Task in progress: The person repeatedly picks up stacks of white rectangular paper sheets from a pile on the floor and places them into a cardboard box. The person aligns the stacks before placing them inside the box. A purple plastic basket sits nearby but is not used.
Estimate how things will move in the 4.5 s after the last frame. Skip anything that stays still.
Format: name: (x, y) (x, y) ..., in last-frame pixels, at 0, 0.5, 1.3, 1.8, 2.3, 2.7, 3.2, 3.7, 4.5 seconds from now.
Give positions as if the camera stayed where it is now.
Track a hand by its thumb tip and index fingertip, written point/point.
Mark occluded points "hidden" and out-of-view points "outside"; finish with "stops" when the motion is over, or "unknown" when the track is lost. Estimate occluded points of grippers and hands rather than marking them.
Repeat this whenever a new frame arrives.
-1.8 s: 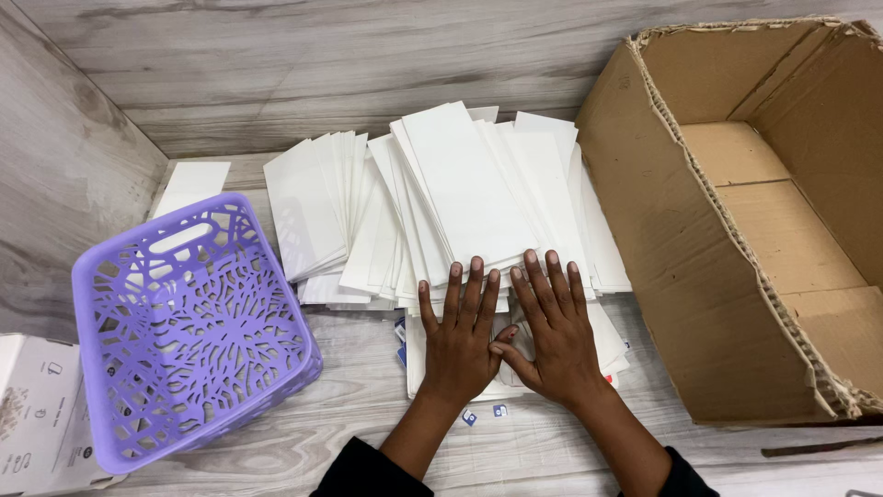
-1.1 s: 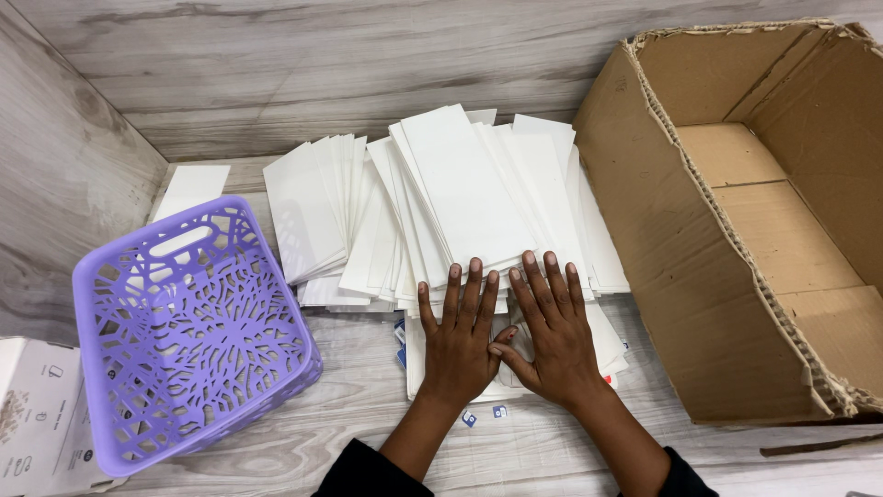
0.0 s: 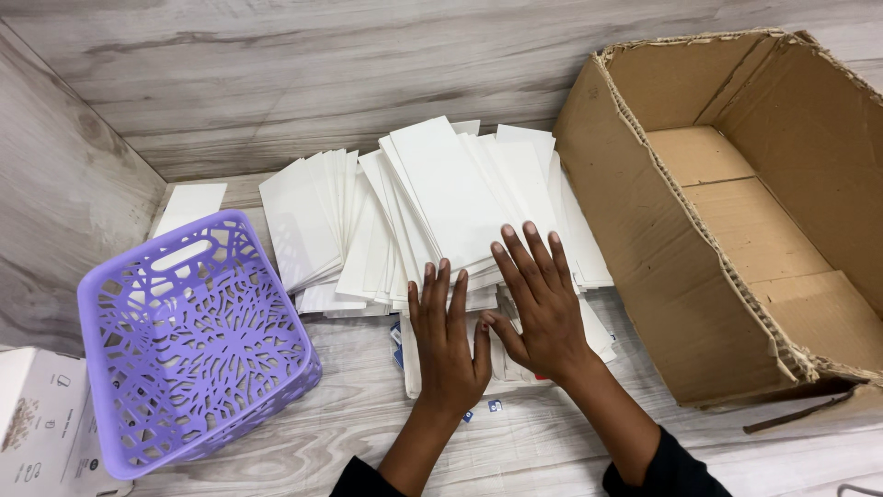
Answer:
stack of white paper sheets: (454, 196) (454, 231) (397, 283) (434, 265) (451, 290) (516, 280) (555, 266) (547, 271) (542, 263)
left hand: (483, 317)/(461, 274) (411, 310)/(408, 277) (406, 328)/(385, 284) (408, 318)/(389, 280) (443, 325)/(429, 287) (462, 298)/(460, 293) (494, 275)/(482, 237) (407, 290)/(419, 253) (485, 290)/(485, 263)
right hand: (479, 310)/(498, 243) (497, 315)/(486, 300) (488, 292)/(484, 254) (524, 312)/(497, 292) (519, 312)/(520, 295) (558, 331)/(553, 277) (614, 327)/(578, 284) (588, 341)/(565, 292) (563, 308)/(563, 268)

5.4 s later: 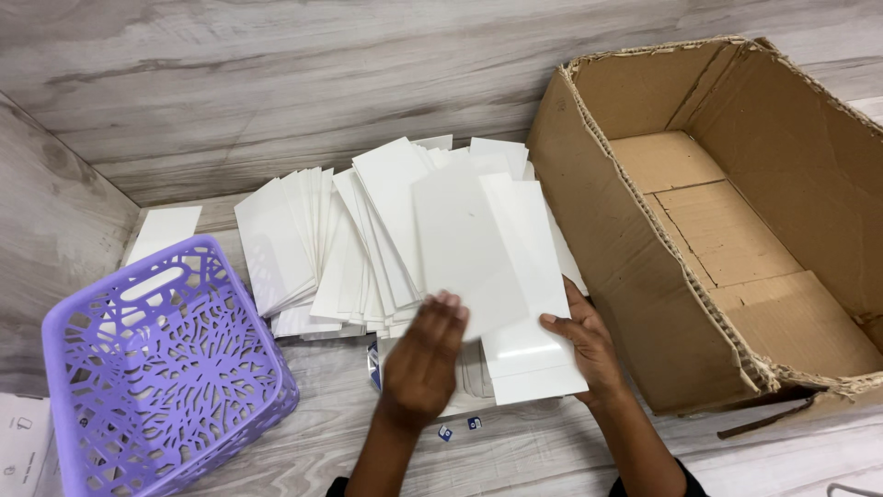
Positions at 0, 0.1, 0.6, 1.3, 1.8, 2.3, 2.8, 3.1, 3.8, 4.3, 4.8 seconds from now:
stack of white paper sheets: (521, 290) (516, 286) (523, 285) (524, 289) (522, 286) (539, 280) (526, 291) (529, 288) (541, 286) stops
left hand: (453, 323)/(464, 306) (513, 366)/(512, 345) (451, 298)/(431, 260) (389, 309)/(394, 287) (479, 329)/(469, 297) (418, 303)/(427, 279) (524, 408)/(510, 350) (457, 319)/(437, 275) (437, 311)/(439, 285) (448, 320)/(443, 301) (427, 312)/(435, 297)
right hand: (549, 317)/(549, 274) (566, 299)/(552, 278) (545, 327)/(542, 281) (554, 319)/(553, 323) (546, 318)/(539, 295) (567, 312)/(558, 282) (560, 305)/(547, 277) (541, 319)/(548, 281) (564, 317)/(557, 278) (573, 315)/(557, 293) (575, 314)/(561, 285)

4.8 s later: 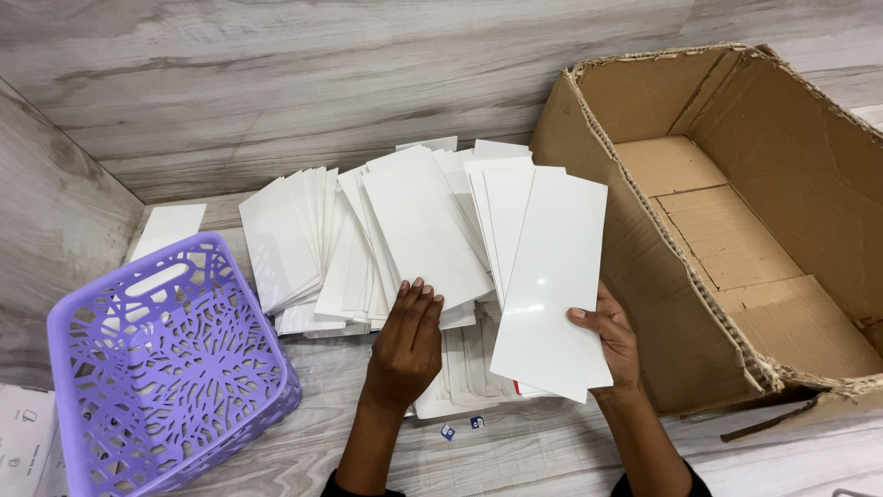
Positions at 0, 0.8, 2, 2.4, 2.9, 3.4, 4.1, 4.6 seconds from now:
stack of white paper sheets: (548, 283) (541, 289) (544, 293) (541, 290) (516, 271) (517, 306) (529, 298) (516, 285)
left hand: (430, 311)/(437, 296) (415, 318)/(420, 304) (501, 356)/(471, 306) (496, 357)/(479, 312) (489, 349)/(473, 315) (498, 360)/(483, 330) (497, 361)/(481, 329) (492, 367)/(485, 337)
right hand: (576, 314)/(563, 285) (562, 315)/(552, 282) (520, 354)/(533, 318) (511, 355)/(523, 320) (522, 328)/(579, 265) (503, 296)/(542, 228) (483, 370)/(563, 306) (468, 361)/(545, 312)

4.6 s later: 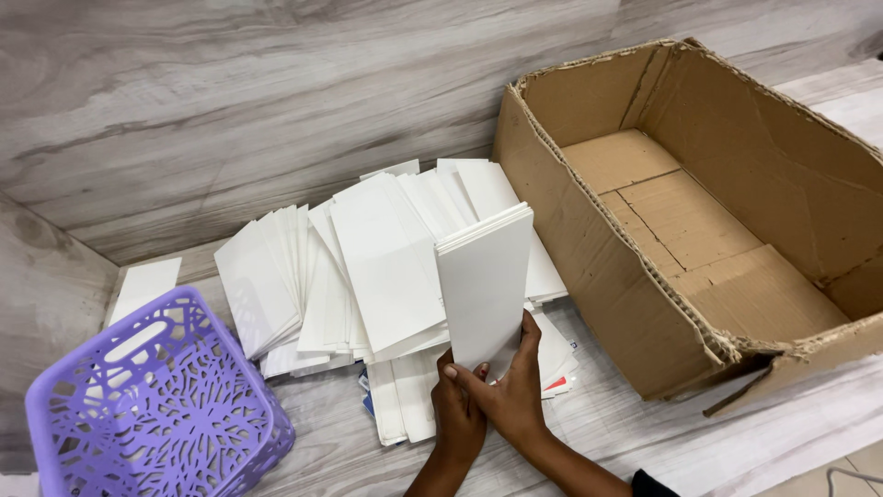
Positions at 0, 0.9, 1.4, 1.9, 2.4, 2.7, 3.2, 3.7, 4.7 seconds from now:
stack of white paper sheets: (487, 287) (681, 104) (704, 179) (693, 203) (686, 210) (681, 211) (680, 208) (681, 211) (685, 213)
left hand: (475, 369)/(465, 341) (704, 201)/(663, 138) (806, 337)/(792, 292) (833, 345)/(792, 305) (836, 336)/(794, 309) (833, 335)/(788, 311) (828, 335)/(779, 317) (829, 329)/(779, 318) (638, 325)/(634, 287)
right hand: (449, 367)/(518, 309) (646, 72)/(688, 58) (685, 195)/(731, 185) (678, 217)/(719, 211) (668, 226)/(709, 178) (666, 227)/(706, 185) (663, 224)/(715, 166) (667, 229)/(713, 182) (594, 176)/(613, 116)

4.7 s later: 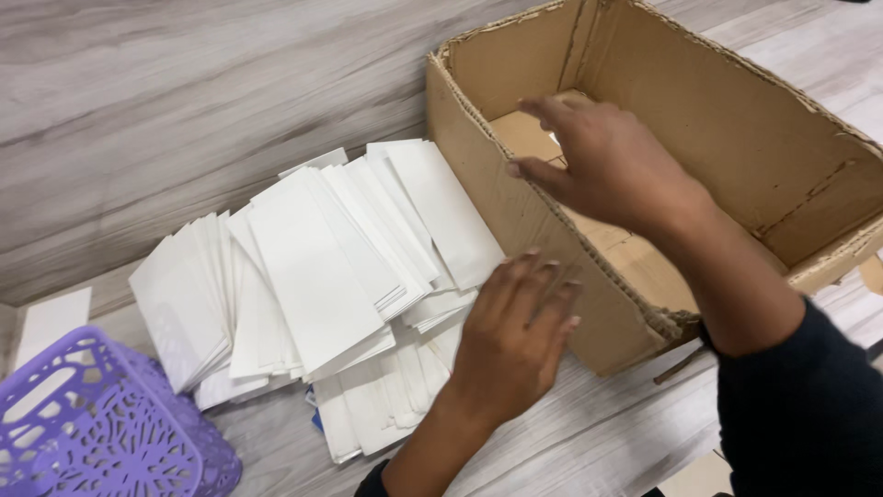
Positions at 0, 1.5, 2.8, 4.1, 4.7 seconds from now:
stack of white paper sheets: hidden (415, 302) (371, 319) (472, 291) (478, 290)
left hand: (572, 321)/(564, 281) (392, 403)/(338, 354) (372, 376)/(361, 336) (379, 332)/(355, 301) (362, 340)/(358, 313)
right hand: (511, 168)/(524, 101) (451, 358)/(433, 316) (387, 423)/(380, 392) (516, 302)/(439, 278) (519, 298)/(446, 283)

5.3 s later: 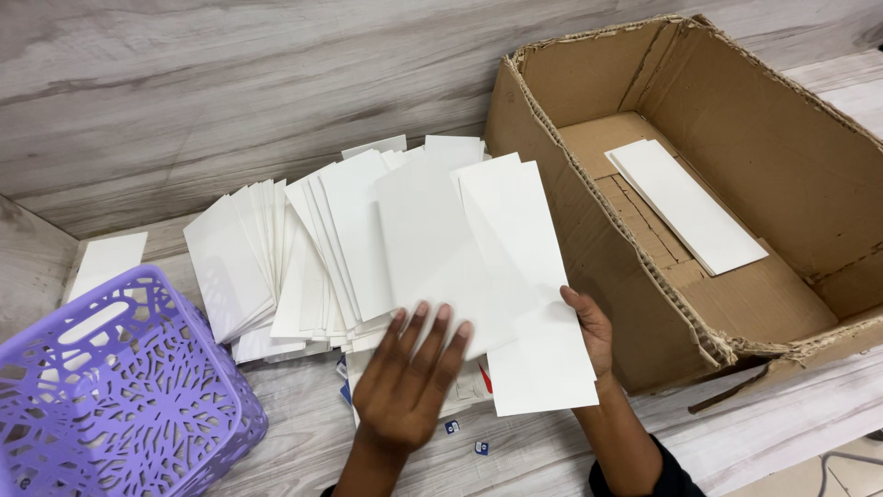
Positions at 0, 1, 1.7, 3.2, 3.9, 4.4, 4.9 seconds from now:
stack of white paper sheets: (531, 286) (527, 288) (516, 291) (506, 286) (530, 286) stops
left hand: (454, 340)/(465, 322) (403, 323)/(414, 283) (519, 381)/(507, 351) (503, 377)/(505, 349) (415, 314)/(410, 281) (438, 329)/(442, 315) (536, 398)/(521, 368)
right hand: (573, 289)/(520, 282) (566, 293)/(488, 275) (559, 301)/(483, 276) (560, 291)/(509, 284) (565, 322)/(493, 273) (567, 312)/(508, 284) (592, 288)/(488, 276)

